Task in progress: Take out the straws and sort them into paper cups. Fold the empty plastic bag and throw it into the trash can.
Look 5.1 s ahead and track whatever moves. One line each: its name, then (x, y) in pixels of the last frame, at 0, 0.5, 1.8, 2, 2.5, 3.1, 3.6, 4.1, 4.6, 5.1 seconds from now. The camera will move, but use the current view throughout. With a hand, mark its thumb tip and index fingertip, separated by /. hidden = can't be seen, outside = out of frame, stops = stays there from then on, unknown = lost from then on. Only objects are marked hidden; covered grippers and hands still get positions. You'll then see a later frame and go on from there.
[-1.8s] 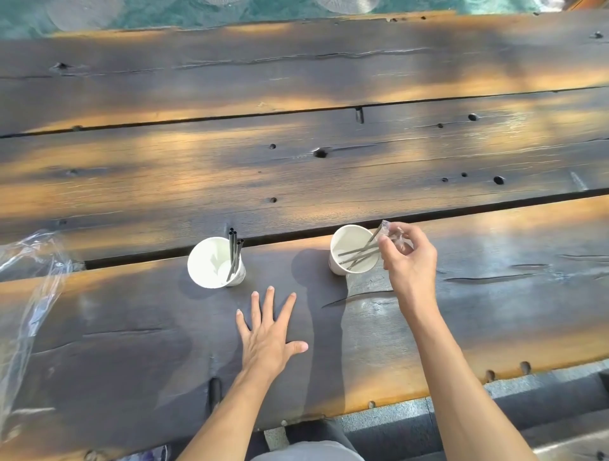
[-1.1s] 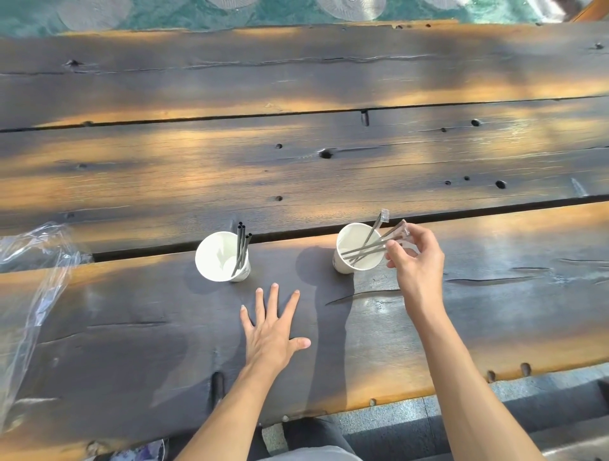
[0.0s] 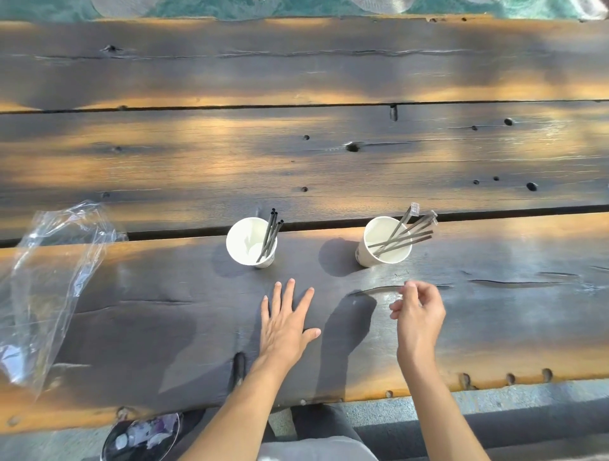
empty clear plastic bag: (52, 285) (52, 285) (124, 272) (132, 275) (175, 278) (190, 319) (186, 318) (185, 321) (182, 323) (177, 293)
left hand: (317, 326)/(309, 285) (185, 339)/(175, 317) (149, 343)/(144, 351) (84, 366)/(96, 362) (83, 349)/(87, 354) (113, 312)/(113, 319) (98, 332)/(102, 327) (101, 303)/(103, 306) (66, 278)/(84, 284) (66, 272)/(62, 271)
right hand: (410, 286)/(403, 287) (256, 328)/(248, 327) (149, 336)/(145, 330) (160, 326)/(156, 332) (214, 326)/(209, 331) (182, 262)/(187, 266) (211, 265)/(207, 272) (194, 255)/(190, 264) (193, 254)/(191, 262) (195, 272)/(211, 282)

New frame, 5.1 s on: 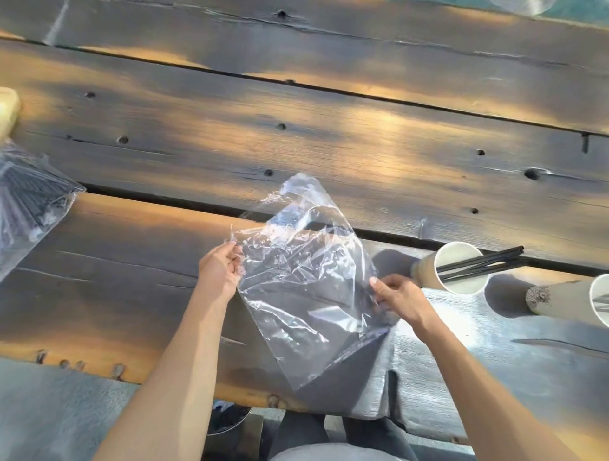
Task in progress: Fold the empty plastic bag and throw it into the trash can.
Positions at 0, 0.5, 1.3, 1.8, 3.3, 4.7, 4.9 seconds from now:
empty clear plastic bag: (308, 283) (306, 252) (318, 264) (320, 274) (293, 265) (301, 284) (297, 286)
left hand: (238, 247)/(238, 245) (228, 262)/(227, 260) (218, 273)/(218, 270) (248, 293)/(246, 294) (234, 253)/(224, 254) (239, 244)/(251, 243) (241, 247)/(245, 239)
right hand: (369, 278)/(374, 290) (351, 302)/(349, 310) (365, 335)/(368, 352) (374, 333)/(373, 350) (334, 291)/(331, 281) (342, 213)/(339, 206) (344, 232)/(345, 239)

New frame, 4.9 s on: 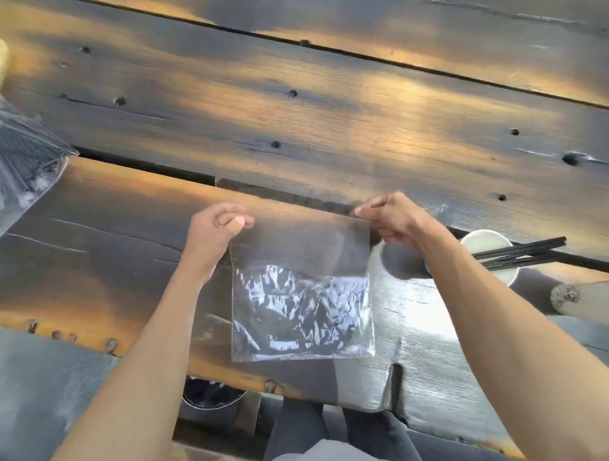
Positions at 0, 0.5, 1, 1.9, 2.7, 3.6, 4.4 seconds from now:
empty clear plastic bag: (301, 269) (301, 271) (311, 271) (319, 300) (315, 302) (227, 344) (204, 435)
left hand: (242, 223)/(247, 215) (238, 233)/(239, 233) (244, 243)/(242, 257) (263, 283)/(261, 252) (266, 262)/(260, 261) (207, 410)/(205, 408) outside
right hand: (356, 212)/(356, 221) (362, 231)/(358, 235) (383, 219)/(375, 244) (384, 278)/(376, 272) (360, 269)/(368, 263) (287, 320)/(286, 323) (239, 409)/(239, 407)

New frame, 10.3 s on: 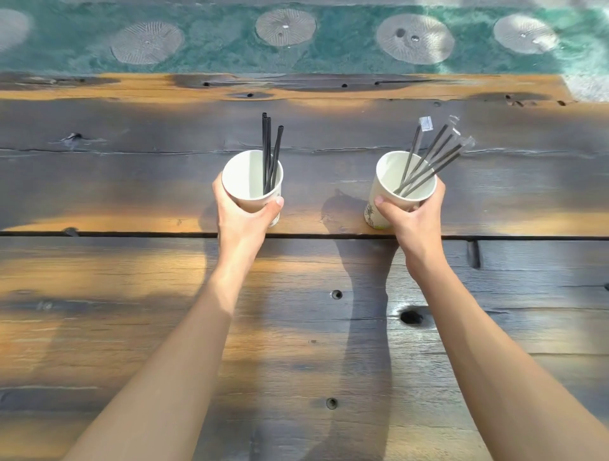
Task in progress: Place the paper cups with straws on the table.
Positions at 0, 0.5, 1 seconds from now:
right hand: (375, 201)/(413, 174) (376, 205)/(414, 174) (375, 215)/(416, 181)

